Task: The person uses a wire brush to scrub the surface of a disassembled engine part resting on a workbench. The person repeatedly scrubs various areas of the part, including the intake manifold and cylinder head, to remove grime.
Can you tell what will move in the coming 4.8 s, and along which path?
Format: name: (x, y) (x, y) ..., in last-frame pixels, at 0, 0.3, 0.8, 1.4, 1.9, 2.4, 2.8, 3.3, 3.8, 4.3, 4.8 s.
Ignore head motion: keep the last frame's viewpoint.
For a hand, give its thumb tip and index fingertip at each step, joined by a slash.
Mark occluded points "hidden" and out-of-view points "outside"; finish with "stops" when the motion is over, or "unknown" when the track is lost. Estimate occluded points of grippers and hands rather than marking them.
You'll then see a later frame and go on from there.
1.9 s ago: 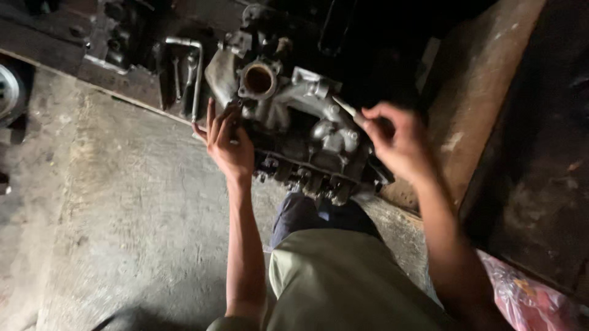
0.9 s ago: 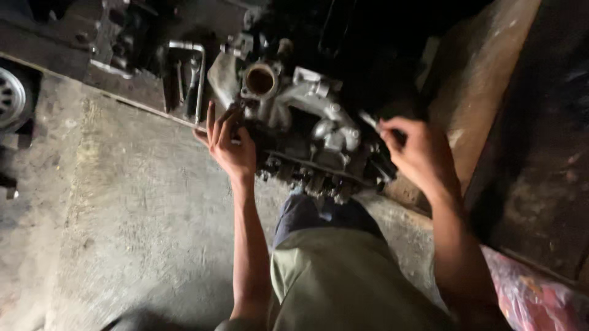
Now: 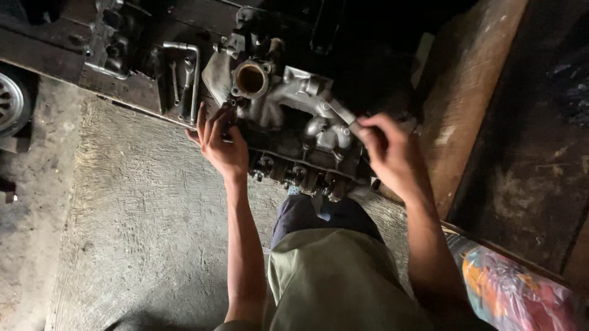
wire brush with wooden handle: (357, 125) (365, 116) (360, 116) (379, 102) (359, 64) (338, 41) (339, 46) (341, 66) (358, 71) (339, 79) (362, 75)
left hand: (227, 122)/(233, 111) (228, 123)/(230, 108) (229, 121)/(231, 108) (226, 119)/(229, 107) (227, 124)/(232, 111) (225, 124)/(228, 111) (224, 125)/(227, 110) (226, 127)/(228, 114) (275, 117)/(263, 85) (290, 110)/(276, 74) (290, 111)/(283, 76)
right hand: (367, 121)/(366, 114) (367, 116)/(365, 110) (360, 116)/(358, 111) (382, 110)/(378, 94) (366, 49)/(374, 40) outside/(360, 30) (387, 14)/(368, 51) (379, 62)/(375, 75) (395, 70)/(392, 83) (373, 75)/(370, 89) (399, 73)/(395, 91)

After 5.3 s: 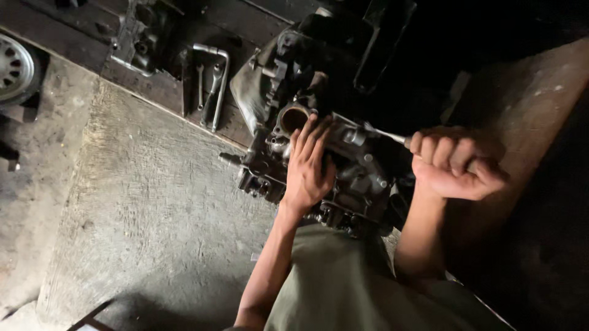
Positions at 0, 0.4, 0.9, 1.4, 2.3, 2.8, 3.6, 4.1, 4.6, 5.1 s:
wire brush with wooden handle: (425, 147) (417, 142) (406, 136) (417, 165) (285, 174) (293, 171) (310, 193) (328, 169) (335, 164) (325, 171)
left hand: (328, 161)/(330, 124) (325, 161)/(326, 125) (325, 164)/(329, 124) (308, 194)/(315, 164) (259, 213)/(266, 200) (224, 214)/(235, 200) (238, 204)/(250, 192) (243, 206)/(250, 192) (242, 205)/(247, 188) (239, 206)/(244, 192)
right hand: (477, 160)/(456, 165) (472, 153)/(451, 159) (458, 137)/(439, 149) (462, 191)/(443, 189) (273, 210)/(292, 204) (311, 192)/(314, 193) (340, 217)/(337, 218) (349, 195)/(349, 197) (358, 200)/(358, 199) (350, 150)/(360, 157)

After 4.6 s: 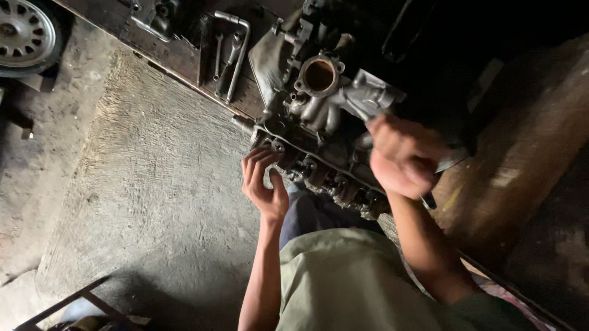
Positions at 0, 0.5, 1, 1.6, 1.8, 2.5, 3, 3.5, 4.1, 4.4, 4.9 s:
wire brush with wooden handle: (382, 133) (365, 143) (369, 158) (356, 146) (371, 152) (341, 144) (353, 126) (370, 83) (356, 151) (329, 185) (315, 177)
left hand: (272, 170)/(279, 154) (269, 171)/(276, 158) (271, 173)/(276, 158) (272, 173)/(276, 157) (270, 174)/(274, 159) (260, 173)/(266, 158) (237, 161)/(246, 148) (232, 162)/(242, 149) (227, 162)/(235, 147) (227, 164)/(236, 147) (219, 174)/(227, 162)
right hand: (404, 171)/(400, 173) (397, 123)/(406, 131) (391, 194)/(379, 193) (369, 177)/(371, 179) (385, 184)/(384, 190) (365, 175)/(353, 177) (400, 145)/(373, 143) (389, 77)/(382, 81) (388, 160)/(378, 164) (330, 175)/(324, 171) (322, 166)/(313, 163)

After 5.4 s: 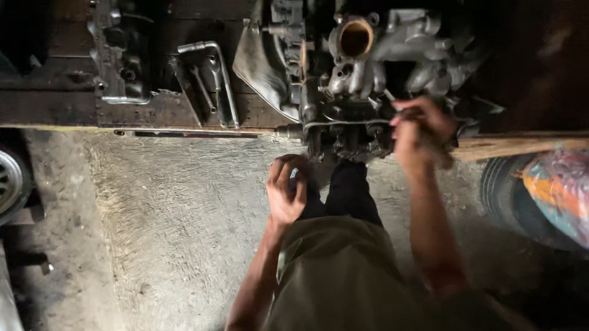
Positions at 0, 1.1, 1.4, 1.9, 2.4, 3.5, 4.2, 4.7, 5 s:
wire brush with wooden handle: (412, 121) (369, 137) (377, 139) (400, 119) (402, 125) (411, 77) (417, 98) (384, 111) (411, 95)
left hand: (299, 176)/(303, 159) (298, 172)/(303, 157) (296, 170)/(301, 155) (288, 172)/(292, 156) (287, 171)/(290, 155) (320, 190)/(319, 177) (319, 185)/(319, 172) stops
right hand: (412, 107)/(398, 108) (365, 120)/(358, 128) (375, 119)/(361, 130) (392, 110)/(383, 113) (394, 109)/(385, 114) (392, 68)/(386, 79) (406, 86)/(397, 98) (374, 100)/(366, 108) (397, 82)/(389, 90)

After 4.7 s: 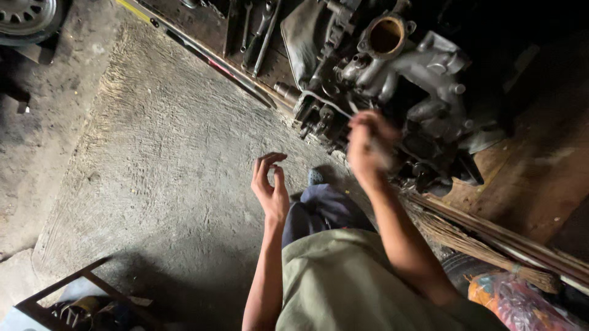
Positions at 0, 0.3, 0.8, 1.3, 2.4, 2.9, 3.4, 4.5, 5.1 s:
wire brush with wooden handle: (368, 133) (399, 132) (370, 149) (374, 153) (380, 144) (381, 153) (392, 148) (373, 141) (395, 140)
left hand: (276, 166)/(283, 156) (274, 166)/(281, 154) (269, 155)/(278, 146) (259, 143)/(270, 131) (281, 156)/(290, 141) (291, 149)/(298, 135) (282, 155)/(290, 139) (278, 155)/(287, 143) (283, 158)/(292, 146)
right hand: (364, 119)/(354, 122) (394, 114)/(383, 118) (364, 128)/(355, 133) (366, 144)/(369, 153) (369, 138)/(375, 146) (370, 145)/(377, 155) (379, 136)/(386, 147) (364, 127)/(371, 136) (391, 122)/(393, 130)

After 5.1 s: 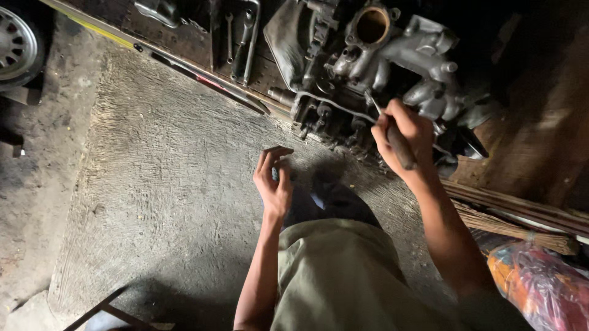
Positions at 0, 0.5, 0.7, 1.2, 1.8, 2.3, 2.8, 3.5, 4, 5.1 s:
wire brush with wooden handle: (391, 129) (404, 136) (397, 128) (389, 134) (390, 132) (382, 139) (373, 145) (444, 152) (470, 159) (362, 150)
left hand: (282, 163)/(289, 149) (278, 161)/(285, 149) (279, 161)/(287, 148) (279, 160)/(285, 147) (279, 160)/(288, 149) (279, 159)/(287, 147) (280, 159)/(290, 145) (359, 112)/(344, 101) (355, 101)/(340, 94) (292, 130)/(276, 100)
right hand: (385, 112)/(389, 119) (397, 118)/(401, 123) (393, 114)/(396, 116) (379, 120)/(384, 122) (376, 113)/(383, 120) (378, 120)/(382, 126) (368, 130)/(372, 137) (441, 136)/(439, 137) (468, 142)/(464, 145) (354, 136)/(361, 138)

